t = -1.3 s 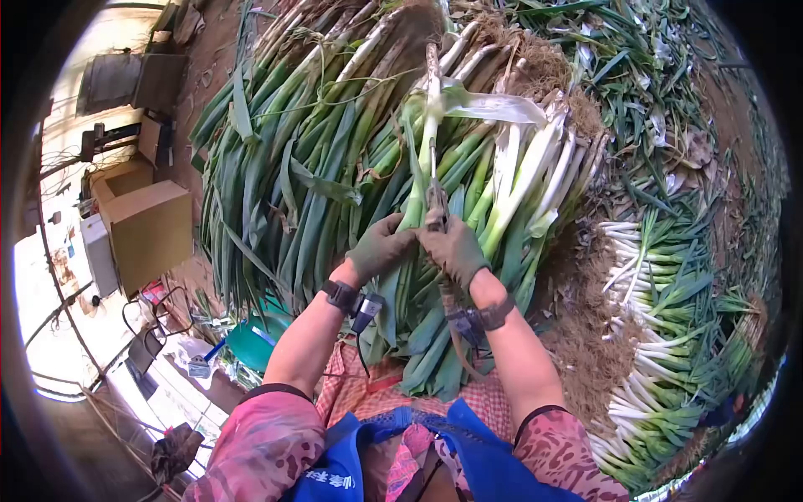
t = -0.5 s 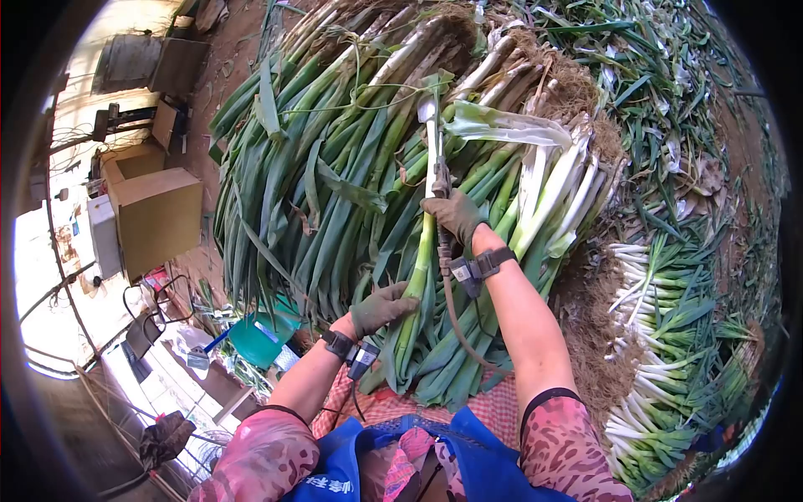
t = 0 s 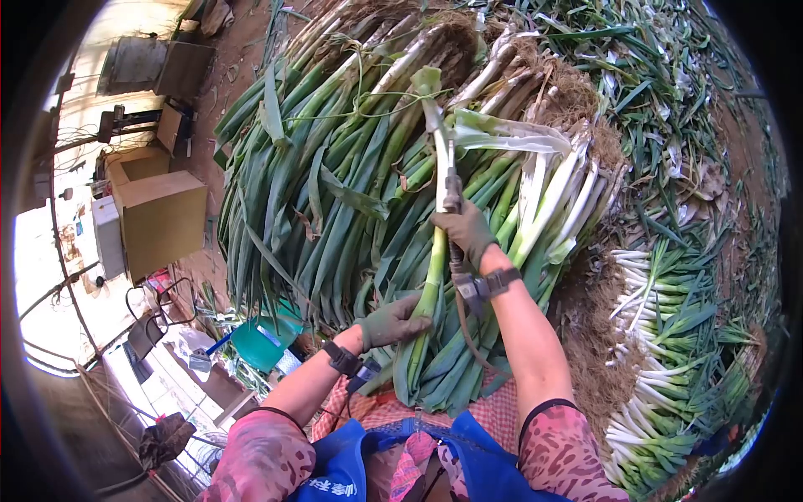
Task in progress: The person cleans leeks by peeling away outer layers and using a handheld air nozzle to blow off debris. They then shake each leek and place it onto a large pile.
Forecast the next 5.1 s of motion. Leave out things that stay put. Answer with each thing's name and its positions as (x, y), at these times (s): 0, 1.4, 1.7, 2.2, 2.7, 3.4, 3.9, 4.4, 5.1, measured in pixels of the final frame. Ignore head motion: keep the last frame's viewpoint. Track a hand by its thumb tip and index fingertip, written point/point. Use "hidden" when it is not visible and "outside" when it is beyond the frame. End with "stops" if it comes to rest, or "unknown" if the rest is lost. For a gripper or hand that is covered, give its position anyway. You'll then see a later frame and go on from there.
air nozzle with hose: (452, 191) (428, 290) (418, 298) (455, 243) (478, 208) (476, 238) (476, 208) stops
leek with loose leaf: (437, 251) (498, 184) stops
long white leek: hidden (428, 206) (419, 221) (425, 229) (431, 238) (429, 232) (469, 251) (500, 214) (500, 214)
thin vine with leaf scraps: (360, 107) (360, 107) (360, 107) (360, 107) (360, 107) (360, 107) (360, 107) (366, 94) (403, 105)
left hand: (428, 317)/(433, 297) (409, 254)/(405, 239) (406, 238)/(406, 237) (411, 239)/(409, 237) (419, 279)/(412, 271) (382, 243)/(373, 238) (451, 288)/(447, 282) (377, 126)/(368, 121) (417, 123)/(415, 118)
right hand: (435, 216)/(443, 210) (412, 322)/(422, 320) (399, 329)/(409, 324) (436, 260)/(443, 263) (454, 227)/(462, 228) (463, 256)/(476, 257) (464, 226)/(482, 227) (458, 225)/(481, 221) (455, 222)/(481, 221)

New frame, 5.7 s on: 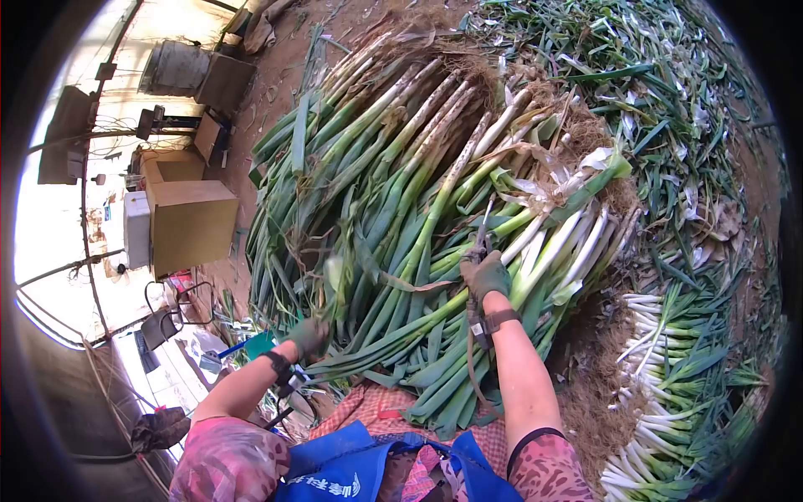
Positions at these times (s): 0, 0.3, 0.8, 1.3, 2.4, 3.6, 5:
air nozzle with hose: (481, 247) (480, 246) (479, 260) (478, 277) (485, 267) (469, 277) (462, 298)
thin vine with leaf scraps: (329, 282) (328, 401) hidden hidden hidden hidden hidden
slender leek: (435, 211) (435, 211) (435, 211) (447, 223) (464, 252) (454, 251) (454, 251)
leek: hidden hidden hidden hidden hidden (409, 193) (415, 228)
left hand: (325, 327)/(318, 329) (326, 406)/(317, 402) unknown

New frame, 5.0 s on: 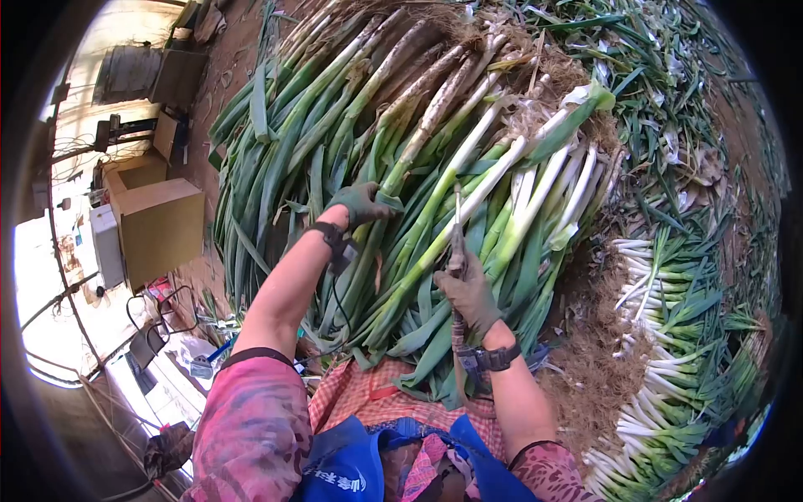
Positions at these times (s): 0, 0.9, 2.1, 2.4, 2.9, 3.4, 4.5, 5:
air nozzle with hose: (457, 251) (452, 285) (452, 132) (456, 123) (497, 144) (424, 264) (461, 165) (439, 224)
leek: (393, 182) (444, 230) (409, 206) (407, 201) (448, 197) (418, 206) stops
leek: hidden hidden hidden hidden (392, 163) (415, 184) (425, 210) (414, 216)
left hand: (387, 210)/(379, 192) (429, 259)/(416, 245) (416, 243)/(412, 235) (416, 243)/(412, 237) (398, 217)/(385, 189) (403, 228)/(402, 221) (423, 253)/(418, 250) (412, 268)/(415, 264)
right hand: (438, 278)/(449, 267) (442, 316)/(447, 314) (435, 157)/(450, 165) (442, 143)/(453, 153) (469, 163)/(470, 164) (407, 287)/(419, 288) (443, 189)/(452, 200) (427, 237)/(443, 248)

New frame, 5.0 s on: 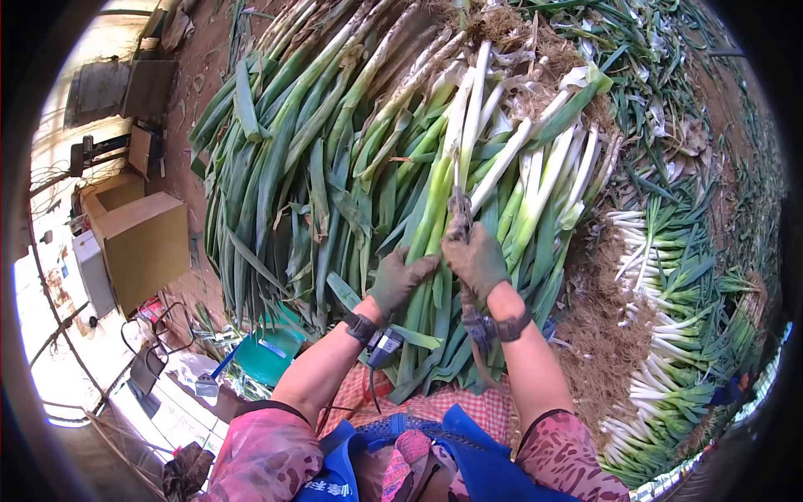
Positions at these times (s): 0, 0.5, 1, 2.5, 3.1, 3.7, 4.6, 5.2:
air nozzle with hose: (459, 213) (479, 202) (478, 134) (485, 273) (496, 254) (502, 229) (524, 194) (523, 143)
leek: (433, 207) (448, 199) (456, 214) hidden hidden hidden hidden hidden
leek: hidden hidden hidden (480, 186) (492, 191) (481, 206) (474, 211) (497, 216)
left hand: (436, 261)/(436, 257) (445, 278)/(423, 272) (458, 289)/(439, 278) (453, 223)/(437, 215) (470, 220)/(449, 215) (468, 205)/(447, 215) (466, 208)/(454, 227) (477, 231)/(461, 229)
right hand: (450, 229)/(464, 237) (466, 221)/(476, 229) (469, 156)/(487, 161) (467, 297)/(477, 294) (477, 271)/(484, 274) (482, 249)/(488, 250) (509, 212)/(519, 216) (506, 173)/(512, 174)

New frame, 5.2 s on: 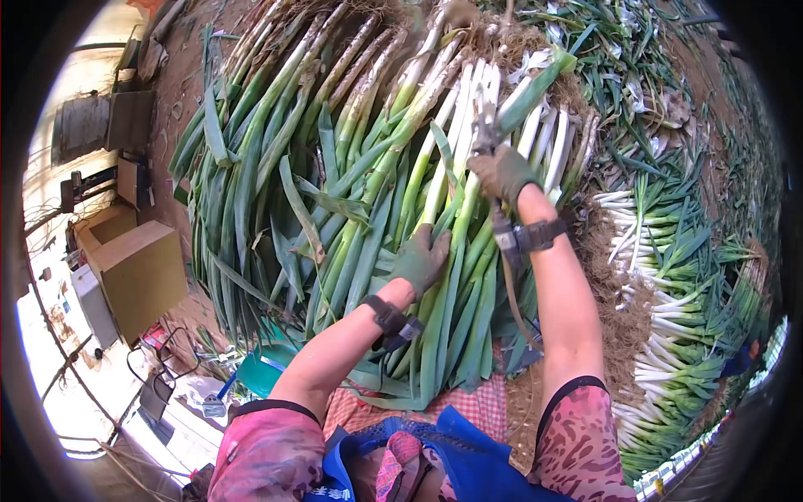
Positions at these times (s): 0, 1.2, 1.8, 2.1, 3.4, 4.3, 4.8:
air nozzle with hose: (484, 136) (442, 244) (466, 141) (470, 172) (488, 207) (420, 238) (424, 207)
thick leek: (381, 169) (422, 193) (436, 209) (432, 219) (446, 190) stops
leek: hidden hidden hidden hidden (392, 134) (400, 146) (409, 157)
left hand: (444, 231)/(430, 230) (430, 218)/(408, 186) (446, 236)/(434, 232) (440, 251)/(439, 243) (416, 190)/(410, 187) (398, 174)/(388, 162) (409, 177)/(406, 168)
right hand: (470, 168)/(478, 168) (431, 268)/(444, 259) (450, 172)/(455, 171) (456, 185)/(463, 184) (470, 227)/(479, 229) (409, 260)/(421, 259) (406, 222)/(417, 228)

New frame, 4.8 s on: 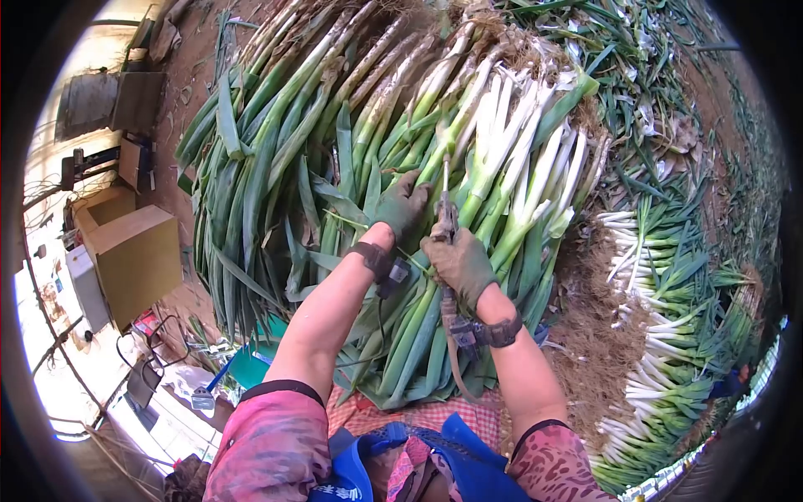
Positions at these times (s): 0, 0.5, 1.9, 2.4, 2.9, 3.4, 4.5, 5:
air nozzle with hose: (444, 220) (431, 203) (433, 197) (424, 234) (411, 223) (426, 129) (414, 183) (408, 263)
leek: (364, 144) (364, 144) (358, 152) (378, 170) (385, 173) (385, 173) (358, 171) hidden
leek: hidden hidden hidden hidden hidden hidden (295, 117) (387, 174)
left hand: (428, 186)/(424, 176) (420, 182)/(404, 165) (361, 163)/(343, 153) (376, 218)/(357, 199) (378, 208)/(376, 184) (377, 222)/(381, 210) (302, 153)/(280, 130) (381, 206)/(373, 194)
right hand: (427, 233)/(434, 240) (421, 220)/(439, 226) (422, 220)/(437, 224) (409, 263)/(419, 258) (395, 247)/(409, 245) (409, 155)/(416, 160) (401, 215)/(410, 197) (401, 287)/(413, 278)

